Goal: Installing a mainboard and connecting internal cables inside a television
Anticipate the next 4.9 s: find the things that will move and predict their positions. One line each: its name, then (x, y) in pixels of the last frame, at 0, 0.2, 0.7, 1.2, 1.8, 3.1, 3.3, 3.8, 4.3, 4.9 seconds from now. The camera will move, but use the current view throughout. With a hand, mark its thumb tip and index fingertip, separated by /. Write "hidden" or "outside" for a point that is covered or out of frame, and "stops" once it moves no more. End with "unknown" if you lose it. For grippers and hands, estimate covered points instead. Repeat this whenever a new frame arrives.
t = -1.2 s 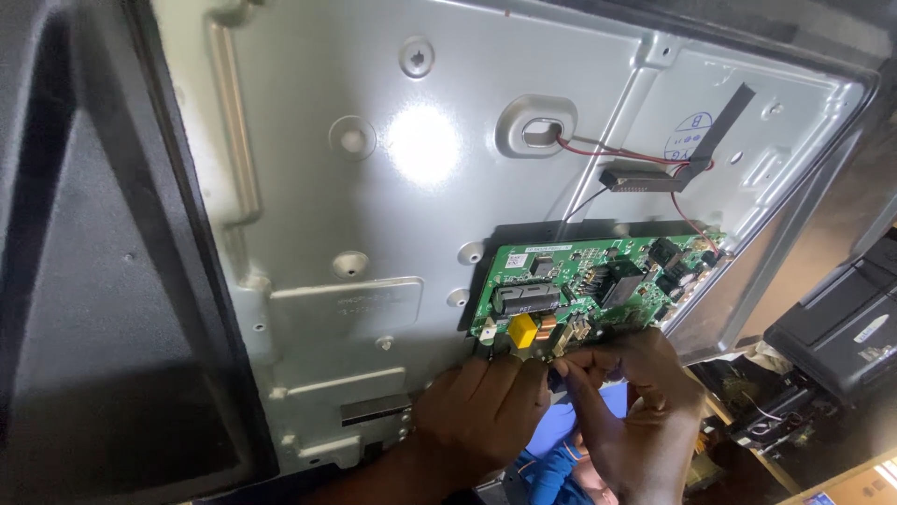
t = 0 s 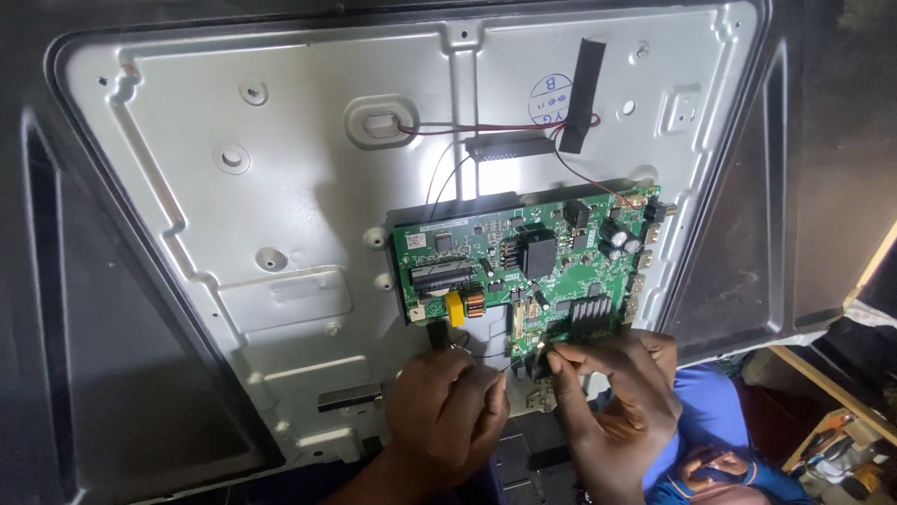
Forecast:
right hand: (552, 350)/(556, 351) (540, 343)/(544, 344) (529, 337)/(535, 337) (527, 335)/(530, 338) (525, 334)/(532, 336) (522, 335)/(528, 338) (521, 335)/(530, 336) (522, 332)/(530, 333) (523, 331)/(528, 333) (522, 334)/(535, 327)

